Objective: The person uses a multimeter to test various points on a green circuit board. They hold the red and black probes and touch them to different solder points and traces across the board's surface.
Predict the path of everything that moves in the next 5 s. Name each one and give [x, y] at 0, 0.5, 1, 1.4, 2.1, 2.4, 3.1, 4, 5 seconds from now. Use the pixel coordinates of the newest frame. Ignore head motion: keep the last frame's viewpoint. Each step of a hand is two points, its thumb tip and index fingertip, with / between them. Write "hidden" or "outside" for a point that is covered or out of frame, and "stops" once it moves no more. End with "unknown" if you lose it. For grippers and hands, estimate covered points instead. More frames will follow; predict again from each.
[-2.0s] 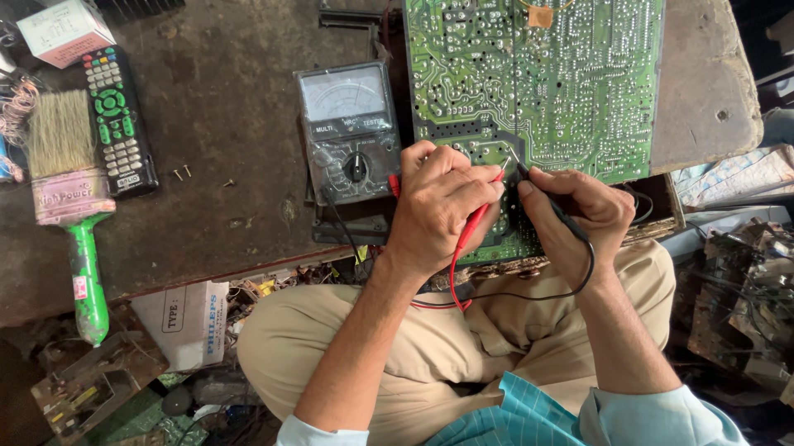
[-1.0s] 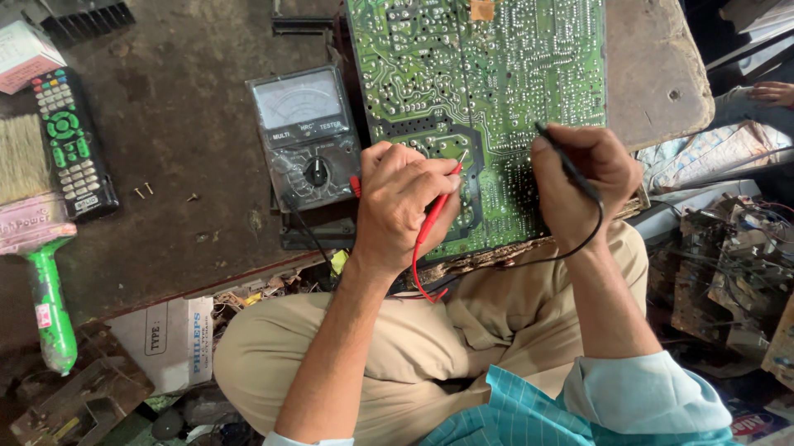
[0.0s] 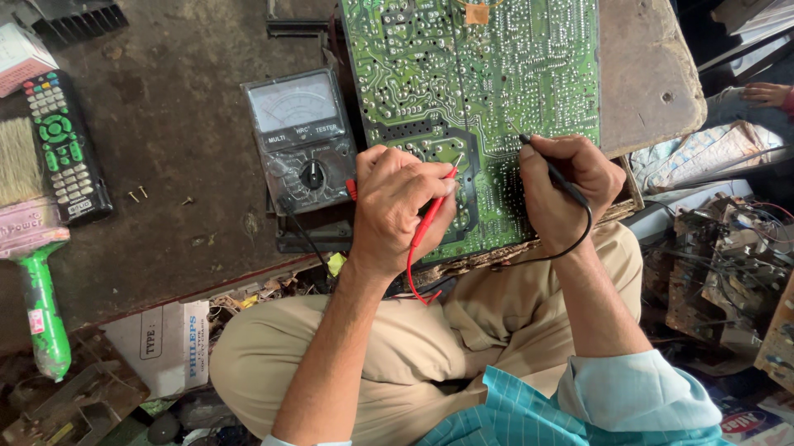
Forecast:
black multimeter probe: [553, 171] [549, 172] [553, 165] [528, 186] [519, 188] [522, 188] [529, 193] stops
left hand: [453, 188]/[447, 188] [455, 189]/[450, 189] [453, 182]/[447, 182] [456, 187]/[450, 185] [461, 190]/[456, 189] [464, 186]/[457, 188] [462, 177]/[455, 170] stops
right hand: [531, 144]/[538, 145] [528, 149]/[531, 146] [524, 152]/[535, 134] [504, 168]/[512, 160] [496, 174]/[500, 166] [497, 171]/[501, 163] [505, 174]/[512, 172] [498, 180]/[503, 174] [499, 179]/[504, 173]

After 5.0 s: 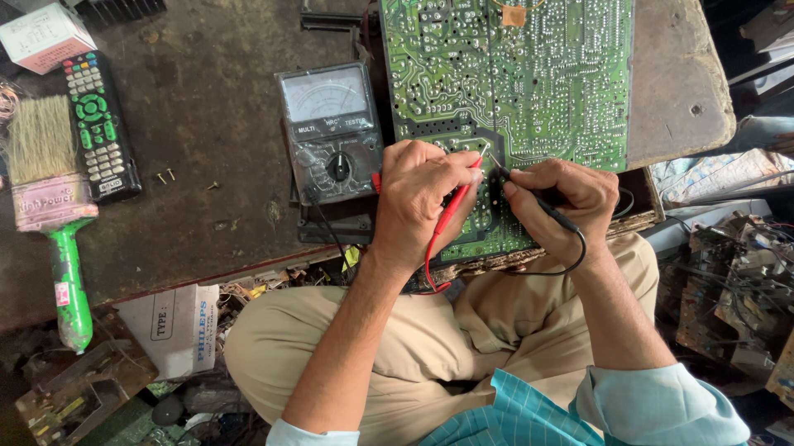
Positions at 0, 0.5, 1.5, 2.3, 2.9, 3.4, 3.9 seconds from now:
red multimeter probe: [458, 197] [457, 196] [460, 202] [458, 204] [440, 184] [443, 186] [446, 186]
black multimeter probe: [538, 201] [537, 201] [539, 193] [545, 195] [524, 169] [511, 182] [509, 184]
left hand: [478, 182]/[476, 173] [476, 182]/[473, 174] [478, 191]/[472, 185] [478, 191]/[472, 187] [454, 162]/[447, 159] [461, 168]/[452, 163] [463, 169]/[452, 164]
right hand: [514, 183]/[519, 178] [511, 184]/[517, 179] [512, 175]/[517, 167] [519, 175]/[525, 163] [496, 151]/[511, 138] [485, 163]/[500, 159] [482, 164]/[494, 160]

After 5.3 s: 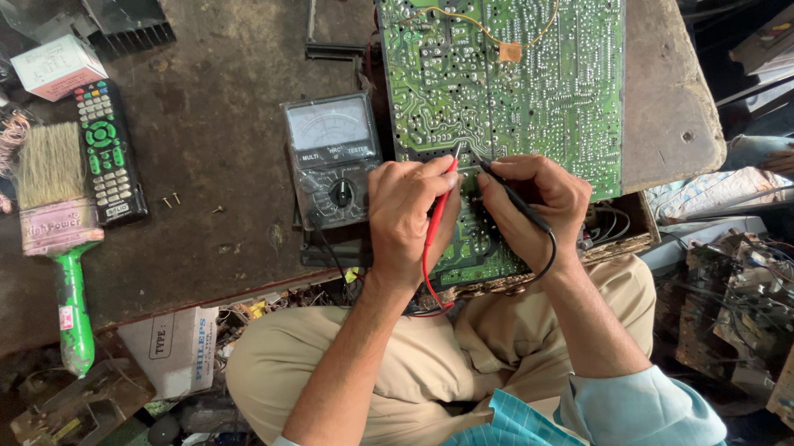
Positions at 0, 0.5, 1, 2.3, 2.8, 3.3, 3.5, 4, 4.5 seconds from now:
red multimeter probe: [440, 202] [443, 203] [444, 202] [469, 299] [529, 287] [605, 199] [541, 174] [528, 190] [516, 198]
black multimeter probe: [514, 197] [511, 196] [509, 196] hidden [508, 276] [421, 176] [432, 187] [431, 197] [433, 203]
left hand: [459, 185]/[452, 178] [459, 187]/[455, 178] [460, 186]/[456, 177] [486, 252]/[488, 199] [492, 255]/[490, 240] [452, 157]/[437, 148] [459, 165]/[442, 164] [457, 180]/[444, 177] [458, 186]/[444, 184]
right hand: [487, 178]/[497, 168] [484, 177]/[492, 167] [482, 177]/[489, 169] [482, 277]/[482, 242] [510, 314]/[539, 251] [555, 151]/[556, 157] [510, 150]/[526, 141] [495, 170]/[504, 158] [482, 171]/[491, 160]

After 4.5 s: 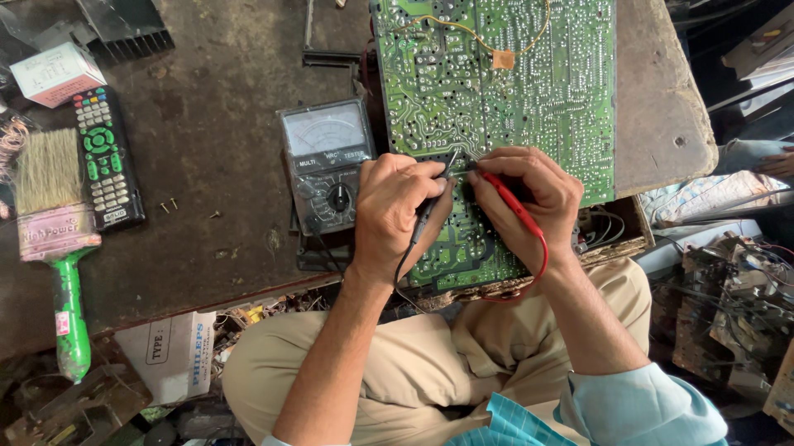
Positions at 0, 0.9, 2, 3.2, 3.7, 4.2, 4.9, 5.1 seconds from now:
red multimeter probe: [510, 201] [510, 199] [514, 200] [508, 201] [580, 205] [540, 268] [539, 279] [545, 267]
black multimeter probe: [428, 207] [433, 208] [430, 211] [431, 215] [373, 183] [402, 193] [421, 197] [431, 205]
left hand: [453, 189]/[438, 187] [454, 191]/[447, 184] [452, 193]/[440, 192] [452, 192]/[439, 194] [406, 163]/[384, 147] [438, 177]/[426, 162] [462, 191]/[443, 177] [461, 191]/[453, 181]
right hand: [476, 175]/[485, 164] [475, 178]/[482, 169] [479, 178]/[489, 172] [474, 180]/[483, 175] [537, 170]/[555, 176] [525, 254]/[534, 244] [516, 260]/[526, 258] [524, 249]/[538, 250]

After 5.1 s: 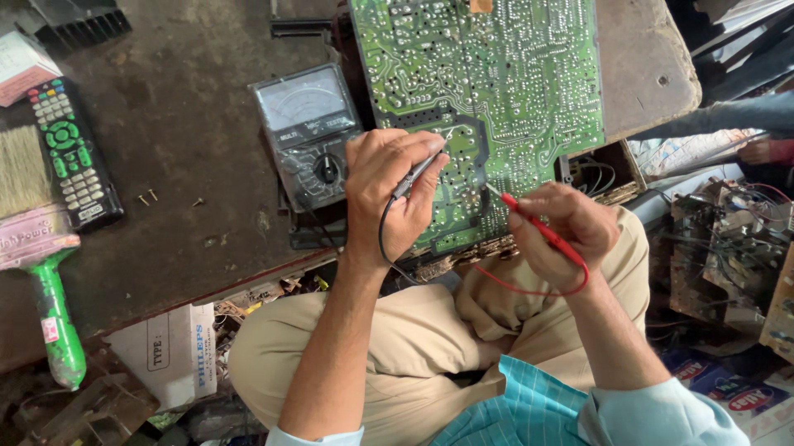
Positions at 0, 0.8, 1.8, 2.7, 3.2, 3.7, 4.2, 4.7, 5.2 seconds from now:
red multimeter probe: [537, 224] [520, 185] [527, 180] [513, 176] [530, 188] [531, 207] [528, 247] [507, 257] [516, 229]
black multimeter probe: [417, 172] [428, 177] [428, 180] [426, 187] [398, 179] [388, 162] [371, 233] [369, 237] [380, 225]
left hand: [445, 155]/[436, 145] [453, 166]/[448, 153] [453, 167]/[447, 160] [449, 179]/[446, 172] [436, 161]/[421, 140] [425, 147]/[417, 137] [399, 206]/[385, 197] [393, 211]/[378, 201] [397, 202]/[381, 191]
right hand: [514, 209]/[529, 208] [501, 174]/[506, 163] [506, 171]/[510, 162] [493, 173]/[493, 154] [502, 178]/[512, 168] [503, 193]/[518, 194] [509, 233]/[519, 225] [492, 247]/[499, 236] [497, 213]/[510, 206]

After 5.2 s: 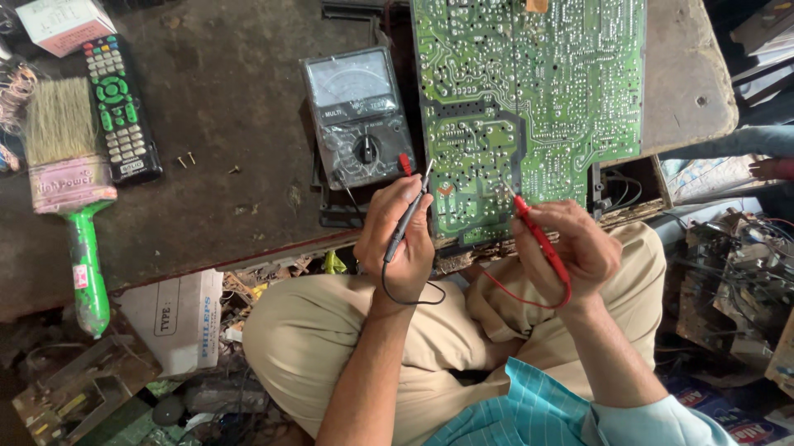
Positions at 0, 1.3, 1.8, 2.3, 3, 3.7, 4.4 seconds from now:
red multimeter probe: [540, 235] [513, 227] [510, 232] [510, 231] [514, 224] stops
black multimeter probe: [407, 217] [418, 220] [421, 213] stops
left hand: [425, 196]/[413, 183] [449, 203]/[436, 188] [451, 197]/[440, 183] stops
right hand: [522, 218]/[536, 212] [493, 210]/[506, 214] [488, 216]/[503, 218] [486, 217]/[502, 219] [490, 208]/[504, 212] stops

